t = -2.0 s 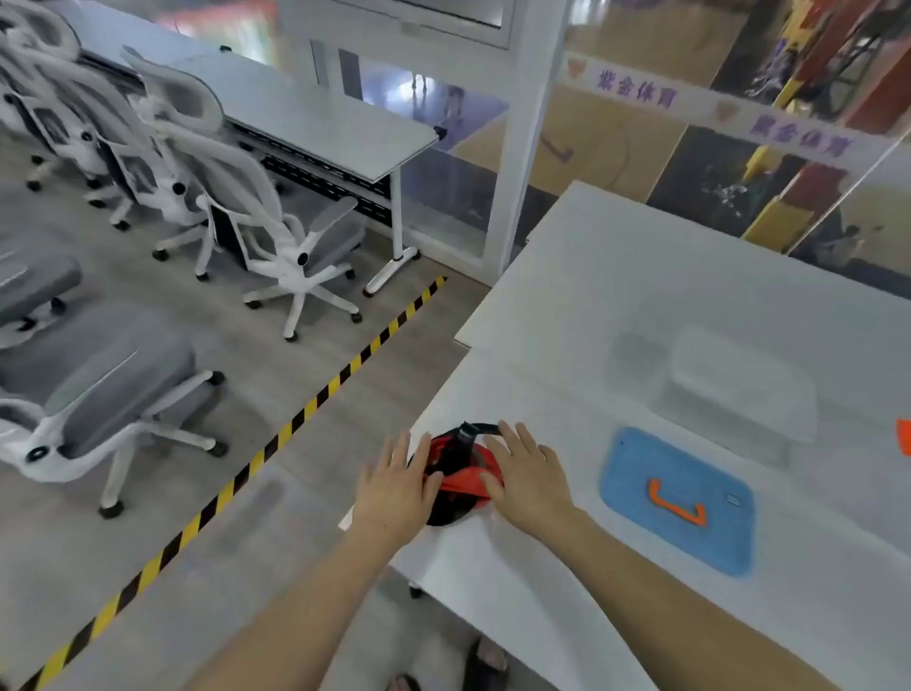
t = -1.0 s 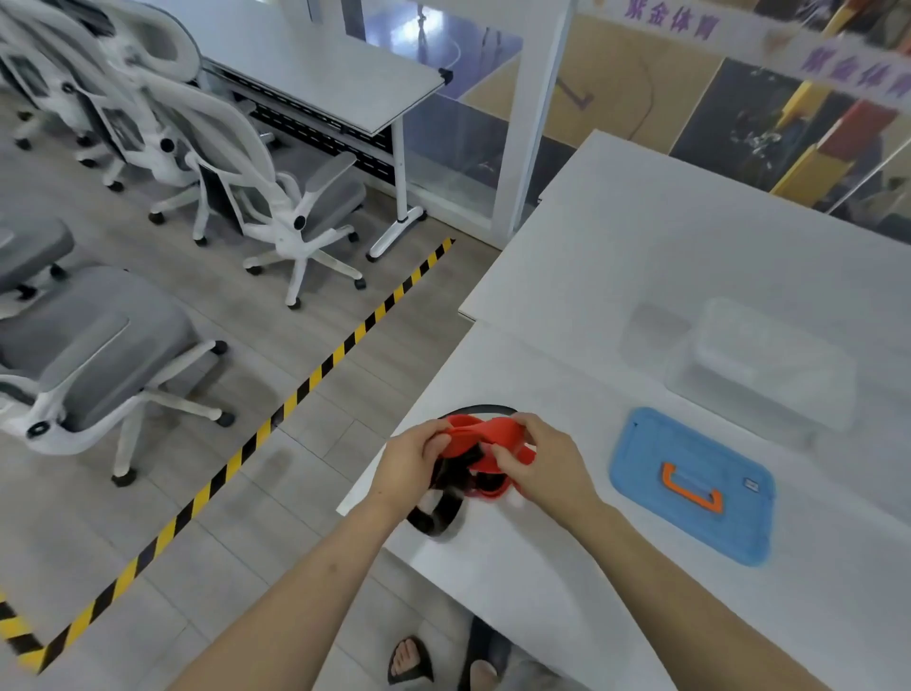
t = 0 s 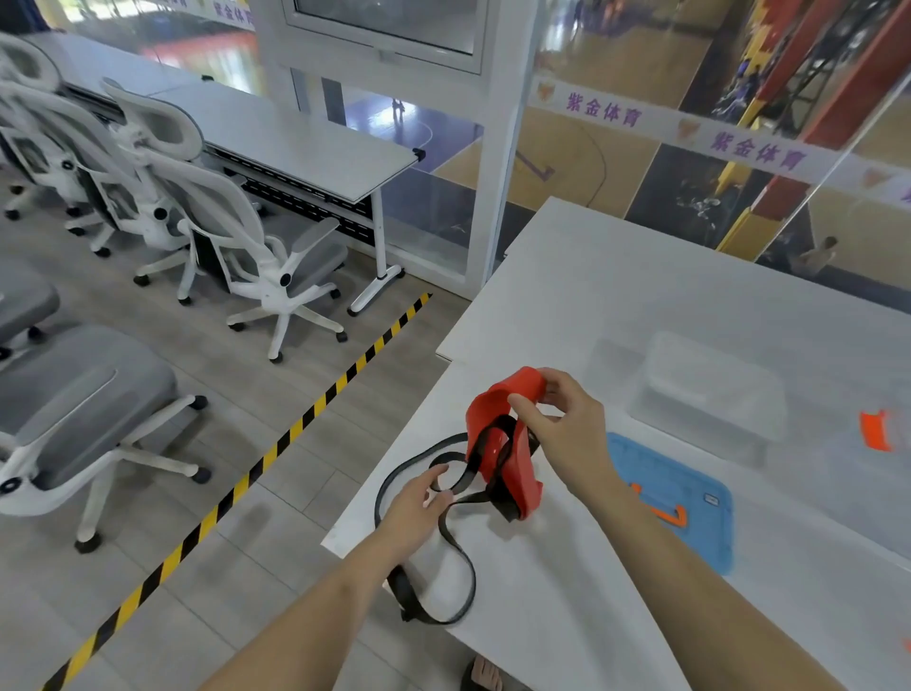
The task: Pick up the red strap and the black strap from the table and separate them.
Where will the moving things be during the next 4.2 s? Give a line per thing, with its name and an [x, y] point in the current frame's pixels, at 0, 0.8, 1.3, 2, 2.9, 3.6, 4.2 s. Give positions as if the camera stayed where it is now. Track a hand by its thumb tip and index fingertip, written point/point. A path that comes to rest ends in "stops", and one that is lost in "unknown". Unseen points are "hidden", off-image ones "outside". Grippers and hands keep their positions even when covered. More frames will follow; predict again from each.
red strap: [505, 427] [507, 449] [509, 444] [518, 444] [531, 399] [539, 359] [580, 434]
black strap: [441, 520] [447, 527] [446, 528] [460, 523] stops
left hand: [453, 489]/[452, 467] [491, 472]/[474, 444] [444, 535]/[434, 498] [509, 424]/[502, 374] [522, 359]/[535, 355] [504, 309]/[520, 310] [542, 355]/[564, 358]
right hand: [516, 395]/[528, 375] [503, 418]/[516, 399] [526, 404]/[537, 387] [532, 410]/[538, 385] [586, 353]/[584, 336] [555, 385]/[553, 377] [575, 516]/[573, 486]

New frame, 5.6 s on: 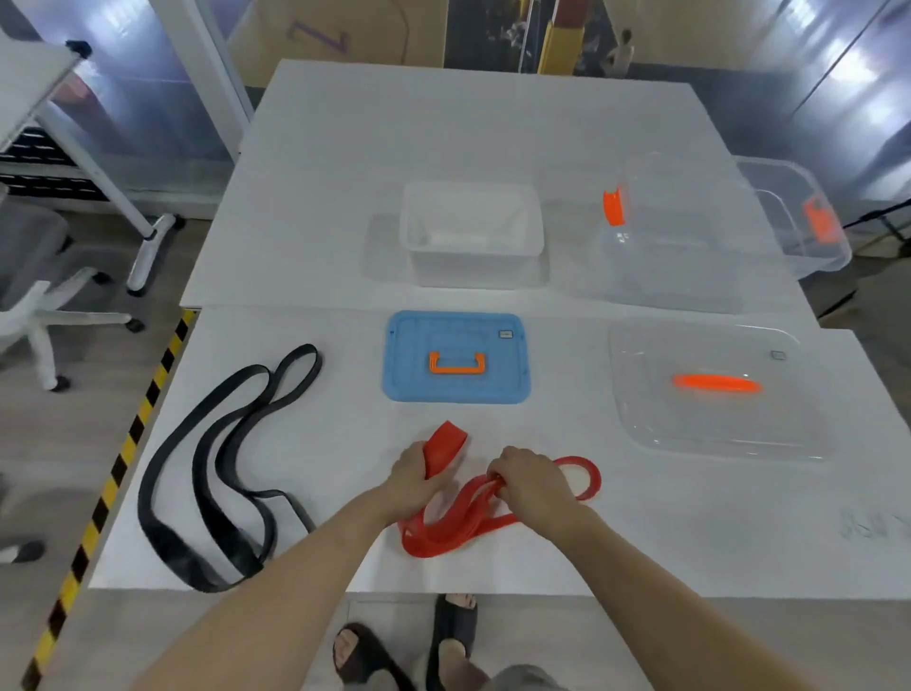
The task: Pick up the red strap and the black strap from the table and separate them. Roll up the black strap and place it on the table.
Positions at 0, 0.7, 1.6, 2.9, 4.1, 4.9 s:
black strap: [228, 463] [228, 463] [228, 463] [206, 475] [179, 468] outside
left hand: [459, 470]/[432, 450] [405, 473]/[381, 434] [183, 535]/[167, 507] [138, 552]/[159, 531] [194, 477]/[186, 411] outside
right hand: [507, 486]/[493, 481] [458, 498]/[458, 464] [259, 498]/[268, 476] [187, 549]/[230, 502] [248, 479]/[226, 450] outside

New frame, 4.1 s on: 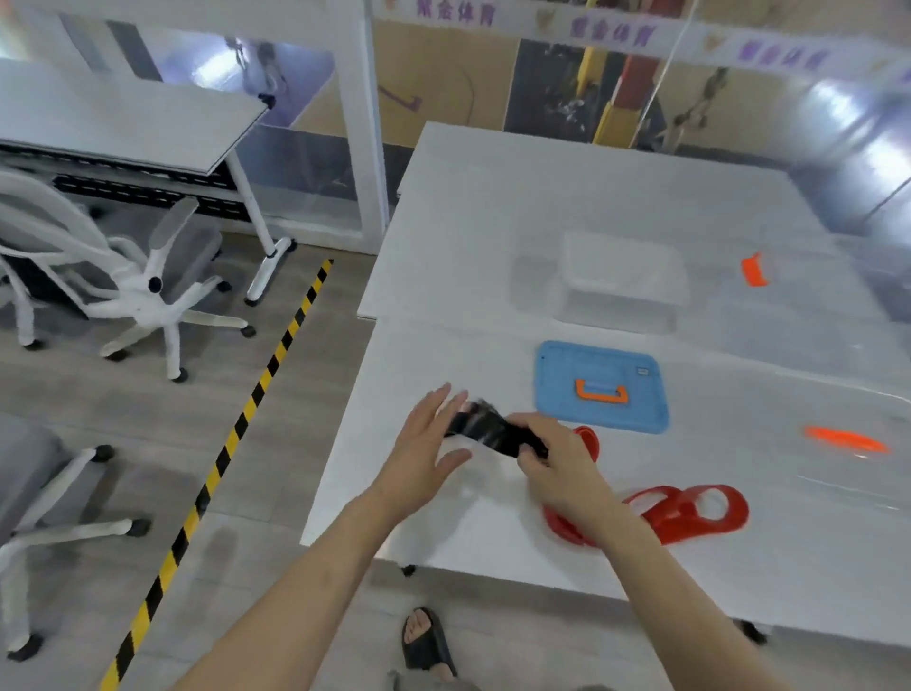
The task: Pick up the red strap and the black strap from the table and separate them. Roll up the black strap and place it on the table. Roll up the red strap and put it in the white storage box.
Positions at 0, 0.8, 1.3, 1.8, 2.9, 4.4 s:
black strap: [494, 430] outside outside outside outside outside
left hand: [466, 446]/[461, 392] outside outside outside outside/[895, 548] [632, 555]/[622, 521]
right hand: [523, 450]/[503, 426] outside outside outside outside [747, 560]/[729, 498]

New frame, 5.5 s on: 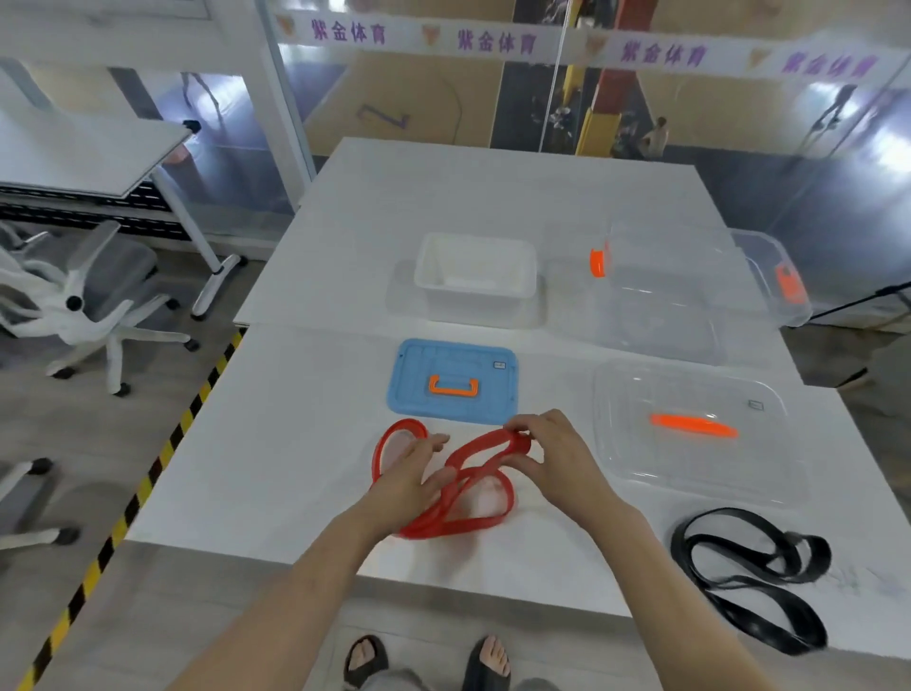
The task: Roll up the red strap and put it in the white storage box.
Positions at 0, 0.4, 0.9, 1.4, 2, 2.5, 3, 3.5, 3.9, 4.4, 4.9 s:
red strap: [455, 487] [421, 416] [409, 331] [392, 330] [408, 283] [411, 301] [421, 289] [386, 276] [399, 256] [391, 242] [398, 231]
left hand: [453, 468]/[450, 439] [435, 363]/[452, 349] [399, 264]/[423, 266] [361, 214]/[381, 256] [289, 180]/[235, 128] [368, 271]/[385, 211] [367, 233]/[387, 238] [343, 172]/[368, 170] [325, 154]/[365, 171] [332, 154]/[373, 163] [343, 149]/[380, 149]
right hand: [503, 460]/[505, 429] [461, 331]/[457, 301] [399, 209]/[420, 186] [402, 332]/[417, 321] [411, 274]/[413, 235] [402, 258]/[401, 235] [412, 259]/[418, 242] [380, 277]/[404, 254] [407, 261]/[407, 241] [404, 260]/[404, 240] [403, 260]/[418, 242]

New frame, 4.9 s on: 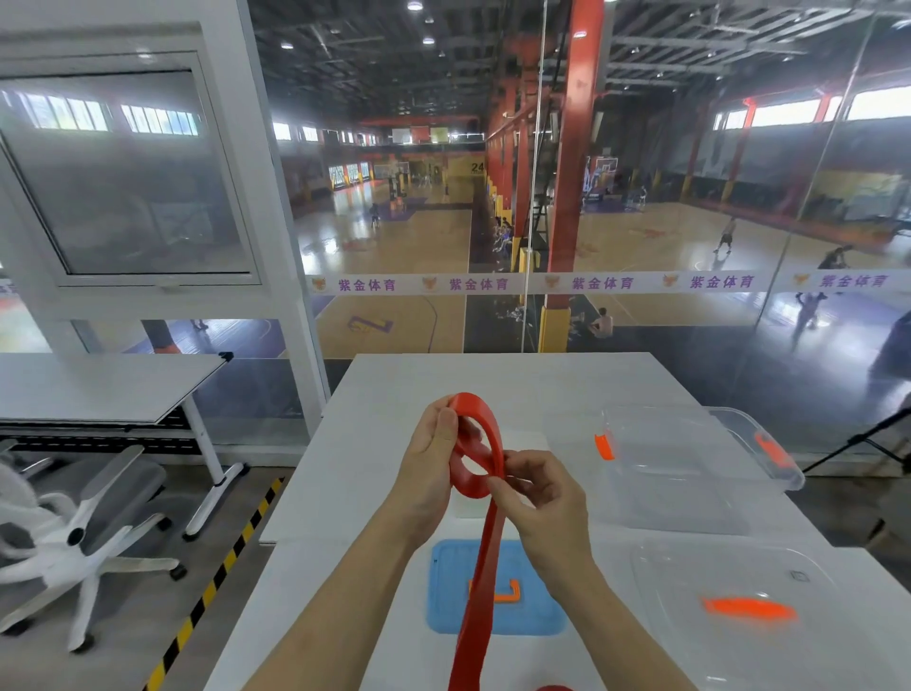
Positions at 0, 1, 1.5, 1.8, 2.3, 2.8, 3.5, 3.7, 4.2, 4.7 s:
red strap: [478, 456] [477, 437] [485, 468] [489, 476] [491, 445] [491, 457] [501, 433] [505, 433] [496, 450] [492, 433]
left hand: [451, 409]/[474, 406] [434, 426]/[446, 403] [480, 444]/[486, 429] [476, 445]/[488, 437] [464, 407]/[471, 391] [486, 423]/[486, 395] [467, 403]/[486, 381] [471, 412]/[488, 388] [496, 416]/[516, 393] [451, 388]/[470, 376]
right hand: [489, 480]/[501, 465] [507, 447]/[518, 429] [500, 464]/[503, 441] [498, 468]/[508, 443] [505, 469]/[523, 443] [511, 457]/[514, 429] [529, 446]/[543, 415] [533, 437]/[546, 409] [514, 448]/[523, 421] [512, 454]/[531, 425]

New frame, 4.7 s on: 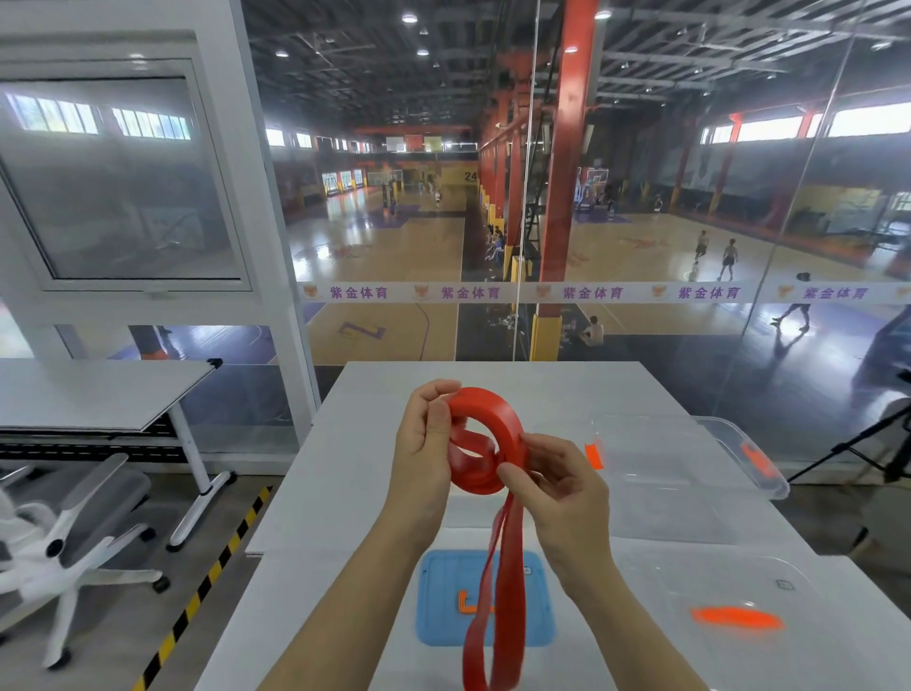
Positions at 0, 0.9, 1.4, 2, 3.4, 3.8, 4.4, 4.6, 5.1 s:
red strap: [481, 445] [480, 460] [481, 430] [481, 457] [498, 472] [498, 467] [496, 453] stops
left hand: [441, 399]/[460, 387] [463, 425]/[462, 412] [456, 391]/[455, 365] [491, 434]/[494, 387] [509, 483]/[501, 410] [506, 468]/[498, 403] [478, 415]/[485, 386] [480, 416]/[484, 386] [458, 427]/[476, 417]
right hand: [501, 465]/[520, 436] [501, 450]/[507, 420] [505, 459]/[527, 420] [502, 459]/[509, 434] [524, 462]/[528, 435] [523, 461]/[530, 437] [509, 477]/[535, 428] [513, 467]/[540, 427] [528, 468]/[557, 433]

